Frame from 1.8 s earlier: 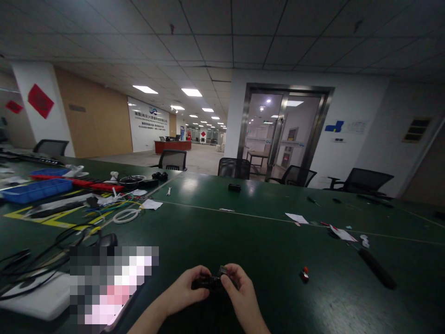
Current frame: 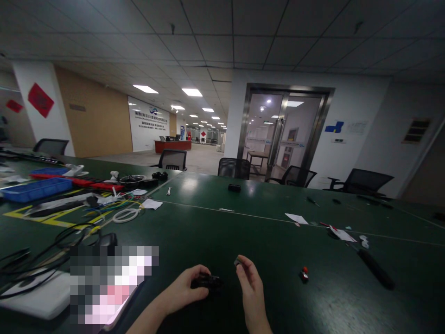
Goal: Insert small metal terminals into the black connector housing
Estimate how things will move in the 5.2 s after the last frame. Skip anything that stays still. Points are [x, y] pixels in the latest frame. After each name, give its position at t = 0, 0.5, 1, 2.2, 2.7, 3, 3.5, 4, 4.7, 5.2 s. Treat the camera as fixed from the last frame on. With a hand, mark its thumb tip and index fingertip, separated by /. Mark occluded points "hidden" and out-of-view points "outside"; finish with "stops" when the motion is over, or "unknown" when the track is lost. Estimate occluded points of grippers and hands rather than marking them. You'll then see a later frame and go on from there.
small black terminal block with metal contacts: [238, 263] [224, 271] [220, 282] [222, 288] [222, 286] [223, 287] [222, 284] [224, 281] [218, 286] [220, 290]
left hand: [207, 295]/[212, 281] [207, 295]/[213, 280] [208, 294]/[213, 279] [207, 298]/[214, 276] [203, 293]/[210, 278] [203, 295]/[210, 275] stops
right hand: [239, 263]/[238, 257] [224, 272]/[223, 265] [216, 286]/[214, 279] [220, 298]/[215, 277] [221, 297]/[216, 277] [219, 297]/[215, 286] [220, 291]/[217, 284] [222, 285]/[218, 275] [220, 294]/[211, 285] [220, 298]/[214, 282]

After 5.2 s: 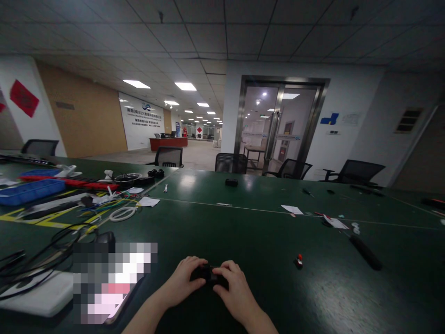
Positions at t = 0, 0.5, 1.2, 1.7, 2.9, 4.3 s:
small black terminal block with metal contacts: [218, 279] [220, 276] [221, 273] [221, 273] [228, 258] [251, 246]
right hand: [218, 287]/[212, 272] [220, 286]/[214, 272] [221, 284]/[217, 267] [220, 282]/[216, 267] [226, 262]/[224, 257] [253, 248]/[252, 243]

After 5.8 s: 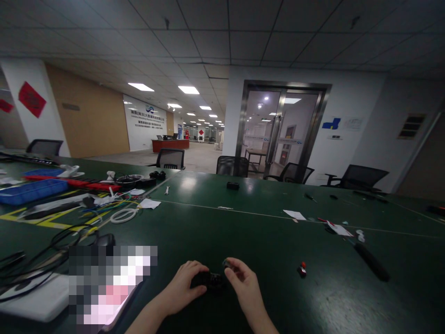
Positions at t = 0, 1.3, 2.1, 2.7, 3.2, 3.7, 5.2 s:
small black terminal block with metal contacts: [228, 264] [217, 284] [221, 286] [223, 282] [222, 281] [222, 280] [222, 284]
right hand: [227, 268]/[226, 261] [218, 291]/[211, 285] [222, 294]/[213, 281] [222, 293]/[215, 273] [221, 291]/[218, 270] [221, 289]/[218, 272] [220, 291]/[216, 282]

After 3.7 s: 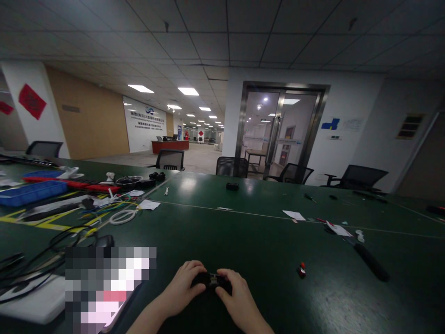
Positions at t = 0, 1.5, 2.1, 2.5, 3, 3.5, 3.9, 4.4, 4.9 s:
small black terminal block with metal contacts: [221, 281] [221, 285] [222, 273] [230, 265] [237, 258] [243, 255] [244, 254] [230, 265] [219, 284]
right hand: [220, 290]/[217, 272] [219, 292]/[215, 283] [221, 278]/[219, 273] [228, 269]/[227, 261] [238, 260]/[237, 254] [245, 258]/[244, 250] [246, 258]/[247, 250] [229, 269]/[227, 261] [218, 291]/[211, 283]

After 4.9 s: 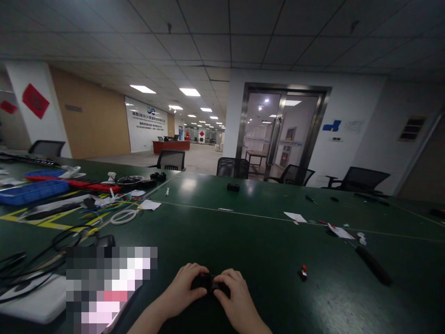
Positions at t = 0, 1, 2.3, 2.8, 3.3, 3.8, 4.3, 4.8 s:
right hand: [219, 292]/[212, 284] [218, 293]/[212, 286] [222, 290]/[218, 276] [222, 290]/[217, 278] stops

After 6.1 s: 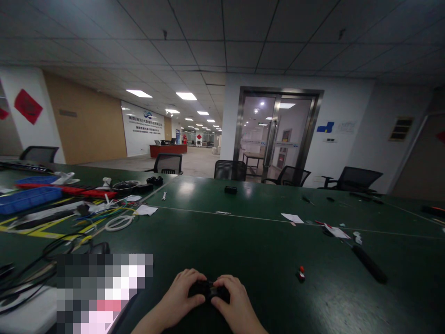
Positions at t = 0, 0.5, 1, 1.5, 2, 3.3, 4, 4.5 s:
small black terminal block with metal contacts: [220, 291] [220, 291] [220, 281] [226, 270] [234, 264] [246, 260] [221, 278] [218, 293]
right hand: [216, 302]/[213, 289] [217, 300]/[213, 290] [220, 287]/[217, 278] [226, 276]/[224, 267] [233, 268]/[232, 261] [246, 262]/[245, 255] [221, 283]/[219, 272] [217, 301]/[211, 293]

